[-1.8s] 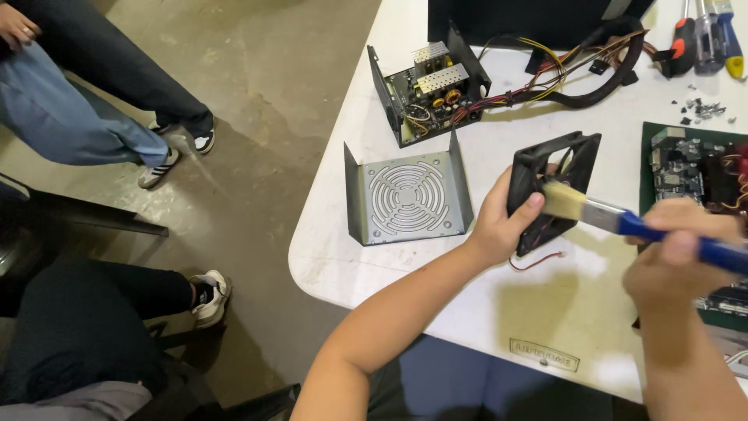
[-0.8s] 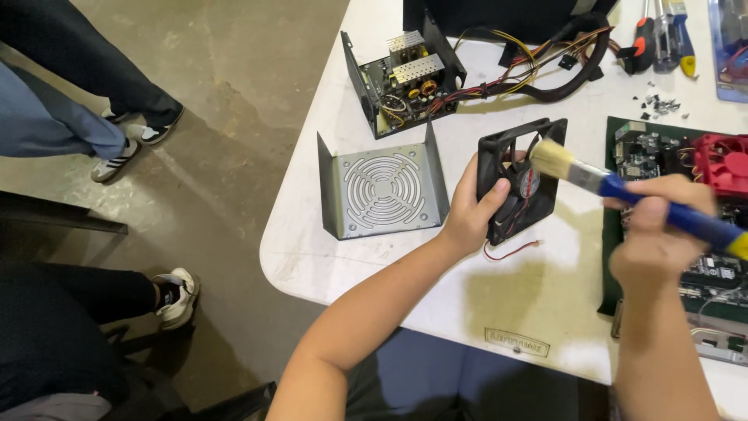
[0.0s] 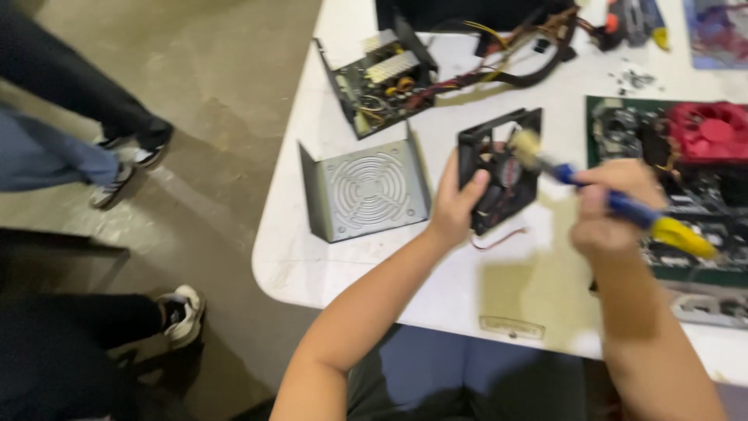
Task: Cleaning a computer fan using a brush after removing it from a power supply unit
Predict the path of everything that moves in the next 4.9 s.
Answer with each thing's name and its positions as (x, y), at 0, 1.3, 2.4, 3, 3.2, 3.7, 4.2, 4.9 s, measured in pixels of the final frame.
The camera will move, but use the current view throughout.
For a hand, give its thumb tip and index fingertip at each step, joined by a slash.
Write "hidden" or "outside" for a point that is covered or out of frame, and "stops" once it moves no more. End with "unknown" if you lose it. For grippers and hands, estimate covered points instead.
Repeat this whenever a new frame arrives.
black computer fan: (500, 171) (500, 173) (512, 179) (516, 182) (511, 179) (523, 192) (519, 194) (516, 216)
paintbrush with blue and yellow handle: (608, 196) (644, 219) (632, 223) (633, 222) (632, 221) (652, 222) (664, 231) (667, 216)
left hand: (482, 171)/(487, 144) (474, 173)/(486, 139) (482, 179)/(504, 148) (492, 190)/(509, 183) (484, 184)/(515, 152) (492, 194)/(519, 169) (496, 195)/(532, 166) (489, 197)/(523, 178)
right hand: (597, 184)/(582, 179) (626, 210)/(602, 208) (615, 222)/(600, 206) (620, 227)/(600, 208) (620, 226)/(598, 205) (644, 229)/(625, 207) (655, 237)/(624, 219) (659, 219)/(620, 206)

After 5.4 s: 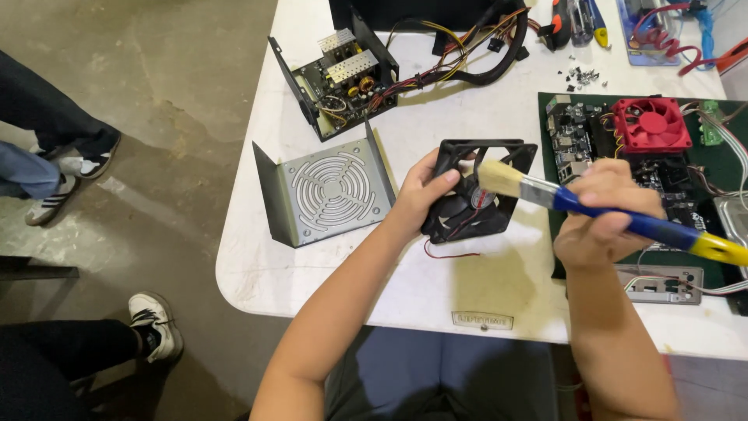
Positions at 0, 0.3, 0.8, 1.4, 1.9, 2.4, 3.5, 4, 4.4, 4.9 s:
black computer fan: (479, 191) (478, 189) (472, 188) (452, 171) (456, 171) (473, 188) (477, 200) stops
paintbrush with blue and yellow handle: (610, 215) (557, 224) (519, 253) (566, 213) (572, 236) (607, 224) (566, 213) (572, 213) (593, 216) (577, 230)
left hand: (453, 187)/(472, 170) (450, 183)/(467, 166) (447, 166)/(462, 151) (414, 156)/(426, 142) (408, 154)/(436, 149) (434, 170)/(452, 168) (451, 181)/(466, 170) (449, 179)/(464, 171) (448, 179)/(464, 169) (449, 178)/(464, 164)
right hand: (581, 221)/(561, 203) (546, 239)/(534, 218) (498, 263)/(488, 244) (550, 207)/(534, 213) (566, 231)/(550, 223) (592, 216)/(582, 210) (575, 220)/(565, 206) (576, 208)/(558, 203) (592, 206)/(575, 207) (567, 227)/(549, 215)

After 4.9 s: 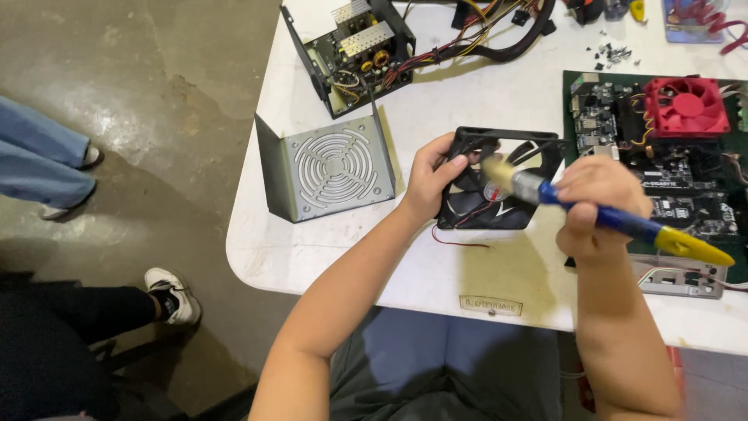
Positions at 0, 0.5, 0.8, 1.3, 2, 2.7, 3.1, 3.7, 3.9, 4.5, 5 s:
black computer fan: (499, 180) (491, 162) (489, 150) (490, 141) (497, 144) (506, 146) (508, 146) (511, 147) (513, 150) (510, 149) (506, 145)
paintbrush with blue and yellow handle: (602, 214) (591, 231) (575, 227) (638, 211) (630, 216) (553, 238) (567, 244) (593, 251) (593, 236) (574, 243) (584, 234)
left hand: (467, 158)/(483, 143) (463, 157)/(471, 138) (468, 168)/(469, 147) (473, 161)/(469, 133) (477, 161)/(474, 128) (487, 171)/(482, 137) (490, 173)/(484, 129) (492, 173)/(488, 132) (496, 173)/(492, 126) (495, 172)/(490, 126) (491, 171)/(486, 124)
right hand: (591, 210)/(571, 198) (575, 223)/(557, 214) (567, 234)/(561, 210) (635, 208)/(624, 190) (629, 216)/(621, 196) (537, 217)/(545, 219) (552, 222)/(557, 226) (576, 217)/(567, 225) (585, 215)/(581, 214) (556, 231)/(557, 220) (577, 218)/(571, 218)

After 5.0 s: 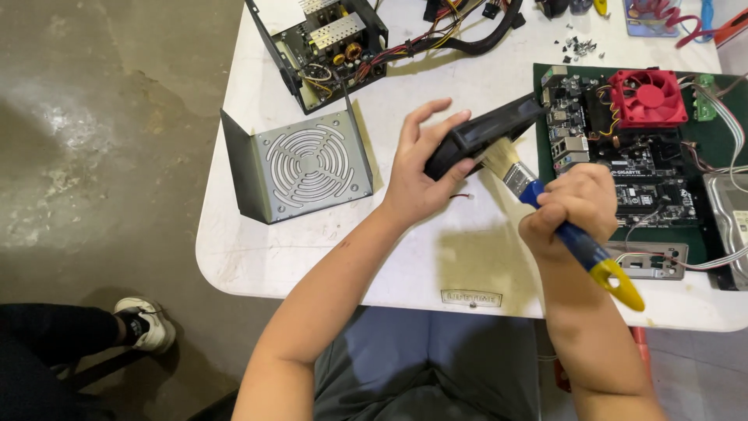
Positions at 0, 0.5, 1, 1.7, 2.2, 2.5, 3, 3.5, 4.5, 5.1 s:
black computer fan: (483, 136) (482, 134) (485, 134) (484, 135) (486, 135) (484, 133) (488, 125) (482, 123) (502, 150) (481, 156)
paintbrush with blue and yellow handle: (561, 222) (551, 215) (550, 217) (567, 218) (528, 238) (550, 227) (570, 213) (542, 224) (585, 125) (644, 110)
left hand: (469, 162)/(463, 115) (466, 156)/(458, 110) (469, 162)/(461, 114) (462, 156)/(459, 113) (474, 166)/(465, 117) (467, 159)/(463, 113) (471, 149)/(458, 97) (464, 143)/(450, 100) (475, 166)/(496, 153) (437, 136)/(443, 103)
right hand: (554, 207)/(548, 207) (542, 201)/(536, 202) (538, 199)/(538, 198) (560, 209)/(549, 200) (505, 217)/(507, 214) (537, 212)/(535, 208) (557, 194)/(550, 193) (522, 211)/(520, 205) (576, 128)/(579, 117) (661, 127)/(623, 147)

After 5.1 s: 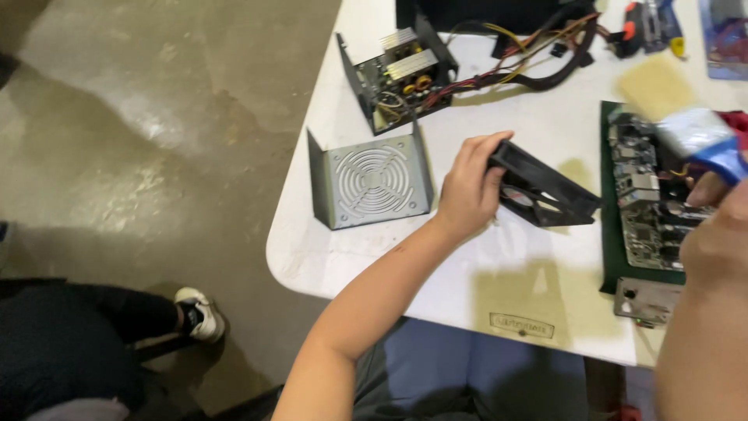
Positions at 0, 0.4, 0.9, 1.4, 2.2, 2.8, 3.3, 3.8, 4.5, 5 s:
black computer fan: (541, 186) (539, 183) (541, 185) (541, 184) (540, 178) (541, 174) (541, 169) (543, 170) (539, 170) (531, 162)
paintbrush with blue and yellow handle: (722, 154) (674, 139) (598, 116) (596, 169) (623, 217) (599, 184) (565, 197) (710, 210) (721, 113) (670, 78)
left hand: (498, 164)/(507, 134) (497, 159)/(506, 129) (495, 156)/(502, 129) (497, 157)/(504, 126) (505, 159)/(509, 128) (509, 160)/(509, 129) (507, 159)/(506, 129) (510, 161)/(509, 130) (504, 159)/(504, 127) (496, 147)/(494, 120)

